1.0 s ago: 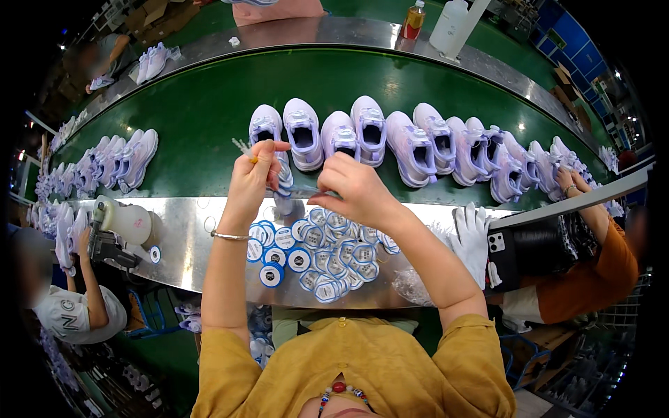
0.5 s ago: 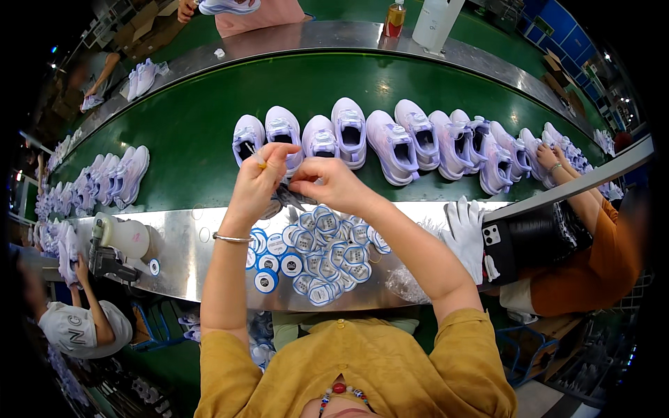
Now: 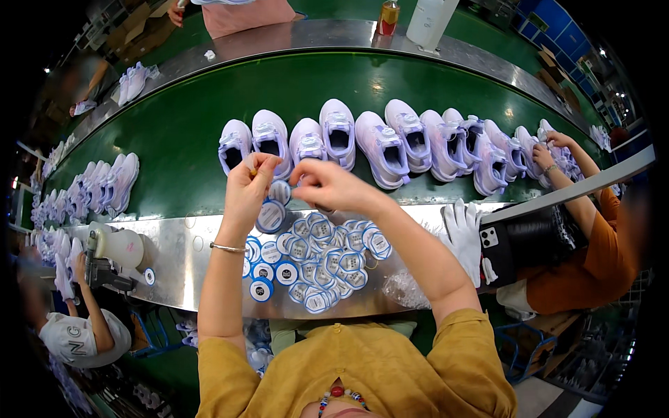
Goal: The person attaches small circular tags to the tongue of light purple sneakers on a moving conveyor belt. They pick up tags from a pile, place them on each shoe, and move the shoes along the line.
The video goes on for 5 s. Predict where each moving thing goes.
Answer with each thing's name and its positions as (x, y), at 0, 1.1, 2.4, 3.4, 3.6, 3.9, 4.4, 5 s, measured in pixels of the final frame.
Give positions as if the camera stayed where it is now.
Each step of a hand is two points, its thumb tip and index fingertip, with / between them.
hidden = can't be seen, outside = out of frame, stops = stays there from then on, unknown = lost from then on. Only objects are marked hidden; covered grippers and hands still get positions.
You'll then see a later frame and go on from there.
bunch of round tags with plastic fasteners: (271, 211) (299, 226) (302, 232) (301, 214) (305, 215) (305, 215) (307, 217) (304, 223)
light purple sneaker: (235, 146) (235, 146) (235, 146) (235, 146) (235, 146) (235, 146) (235, 146) (189, 148)
light purple sneaker: (271, 139) (271, 139) (271, 139) (271, 139) (271, 139) (271, 139) (271, 139) (216, 127)
light purple sneaker: (307, 145) (307, 145) (307, 145) (307, 145) (307, 145) (307, 145) (307, 145) (243, 129)
light purple sneaker: (338, 133) (338, 133) (338, 133) (338, 133) (338, 133) (338, 133) (338, 133) (270, 129)
round hang tag on plastic loop: hidden (369, 215) (348, 207) (312, 191) (312, 193) (313, 193) (315, 193) (267, 185)
left hand: (272, 158)/(280, 163) (313, 200)/(308, 196) (304, 192)/(305, 194) (297, 169)/(298, 172) (302, 175)/(305, 169) (307, 178)/(308, 163) (318, 181)/(308, 163) (236, 149)/(212, 132)
right hand: (298, 195)/(298, 190) (349, 185)/(344, 184) (339, 191)/(339, 191) (321, 173)/(318, 173) (320, 173)/(316, 172) (319, 173)/(315, 166) (325, 171)/(324, 161) (272, 165)/(270, 149)

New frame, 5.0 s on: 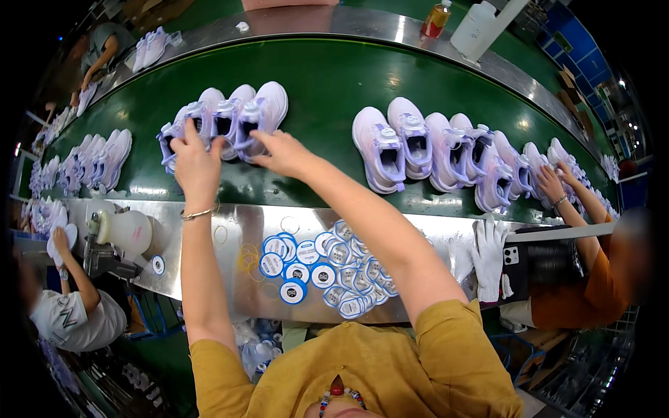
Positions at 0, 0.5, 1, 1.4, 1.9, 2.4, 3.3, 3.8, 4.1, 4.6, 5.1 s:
bunch of round tags with plastic fasteners: (280, 226) (271, 237) (318, 242) (355, 230) (382, 200) (350, 213) (346, 222) (352, 214) (358, 206) (359, 199) (364, 204)
round hang tag on plastic loop: (255, 178) (221, 169) stops
round hang tag on plastic loop: hidden hidden hidden hidden hidden hidden hidden (415, 205) (411, 204) (390, 190) (385, 188)
left hand: (222, 140)/(199, 120) (253, 150)/(282, 146) (337, 181)/(337, 185) (361, 179)/(358, 187) (376, 139)/(377, 154) (371, 186)/(367, 182) (375, 190)/(372, 186) (362, 176)/(360, 178) (364, 170)/(364, 171) (358, 158)/(360, 162) (364, 173)/(365, 153)
right hand: (259, 158)/(259, 141) (291, 199)/(283, 181) (374, 199)/(364, 193) (372, 210)/(368, 206) (409, 207)/(409, 208) (422, 196)/(420, 195) (418, 190)/(415, 186) (410, 195)/(407, 192) (412, 196)/(402, 187) (385, 170)/(389, 167) (378, 171)/(381, 170)

